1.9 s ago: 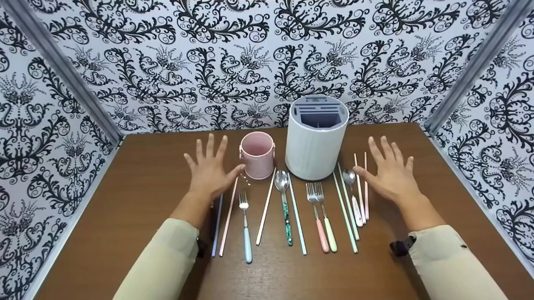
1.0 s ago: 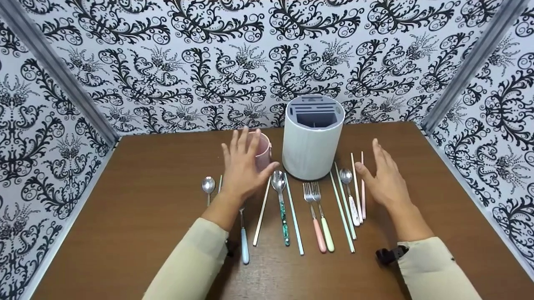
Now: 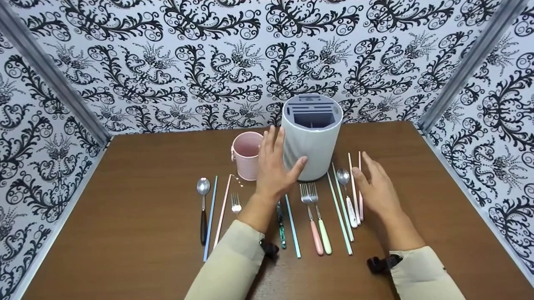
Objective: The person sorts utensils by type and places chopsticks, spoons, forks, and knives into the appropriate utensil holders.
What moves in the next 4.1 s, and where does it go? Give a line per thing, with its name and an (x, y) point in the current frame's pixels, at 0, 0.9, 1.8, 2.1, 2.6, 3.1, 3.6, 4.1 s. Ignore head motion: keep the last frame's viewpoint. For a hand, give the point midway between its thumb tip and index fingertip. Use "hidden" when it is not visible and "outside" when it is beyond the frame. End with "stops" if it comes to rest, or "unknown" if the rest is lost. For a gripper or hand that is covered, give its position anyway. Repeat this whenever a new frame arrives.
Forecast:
pink chopstick: (360, 192) (360, 192) (360, 192) (360, 192) (360, 192) (361, 185) (362, 186) (363, 181)
right hand: (360, 162) (360, 164) (361, 174) (362, 182) (362, 190) (364, 192) (365, 191) (366, 188)

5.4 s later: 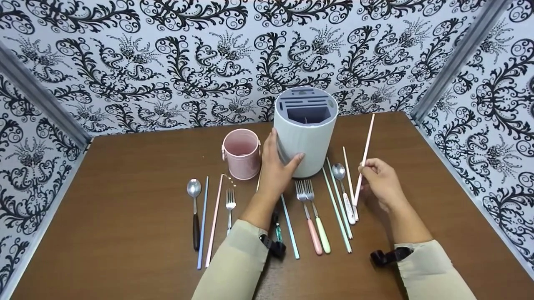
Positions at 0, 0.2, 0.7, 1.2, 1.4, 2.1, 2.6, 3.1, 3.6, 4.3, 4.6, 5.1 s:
pink chopstick: (364, 160) (365, 159) (365, 154) (373, 139) (377, 131) (384, 100) (386, 89) (384, 88) (375, 87) (362, 88) (357, 87) (355, 86)
right hand: (361, 170) (361, 168) (362, 162) (367, 149) (369, 141) (372, 109) (375, 95) (371, 93) (361, 93) (349, 97) (344, 97) (344, 97)

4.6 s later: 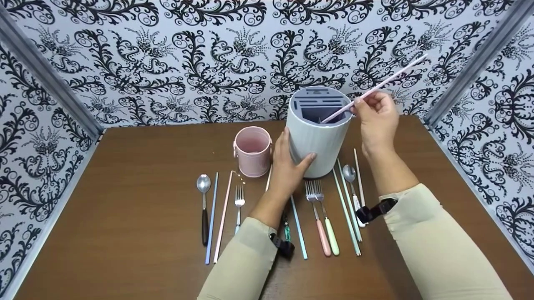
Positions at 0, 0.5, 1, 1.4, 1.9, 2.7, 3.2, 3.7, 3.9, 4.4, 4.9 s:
pink chopstick: (375, 88) (373, 88) (370, 88) (370, 87) (347, 100) stops
right hand: (361, 99) (360, 98) (357, 101) (356, 102) (356, 101) (359, 106) (361, 115) (364, 128) (366, 136) (370, 148) (365, 153)

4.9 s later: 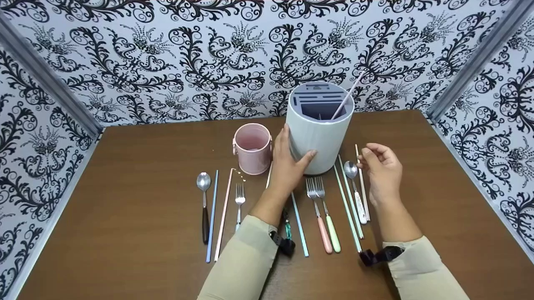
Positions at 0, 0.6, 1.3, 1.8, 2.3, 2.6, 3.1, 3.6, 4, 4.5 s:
right hand: (366, 149) (366, 151) (368, 154) (367, 159) (367, 162) (366, 166) (364, 172) (362, 176) (362, 179) (363, 181)

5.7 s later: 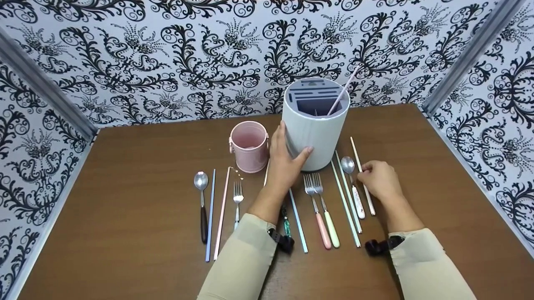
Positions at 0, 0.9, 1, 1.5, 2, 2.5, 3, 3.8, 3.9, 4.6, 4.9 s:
cream chopstick: (362, 176) (363, 170) (364, 170) (364, 167) (366, 164) (369, 154) (372, 148) (380, 127) (381, 123) (399, 95) (404, 87)
right hand: (364, 175) (366, 169) (366, 168) (366, 166) (368, 164) (368, 155) (373, 150) (381, 127) (382, 124) (395, 94) (397, 88)

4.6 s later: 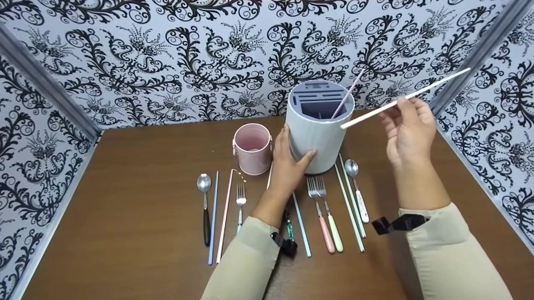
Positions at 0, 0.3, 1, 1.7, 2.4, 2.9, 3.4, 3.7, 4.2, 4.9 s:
cream chopstick: (405, 98) (410, 91) (402, 88) (383, 87) (373, 85) (369, 84) (366, 86) (351, 96) stops
right hand: (401, 98) (403, 91) (391, 91) (372, 93) (360, 96) (357, 97) (356, 99) (357, 100) (357, 101) (359, 107)

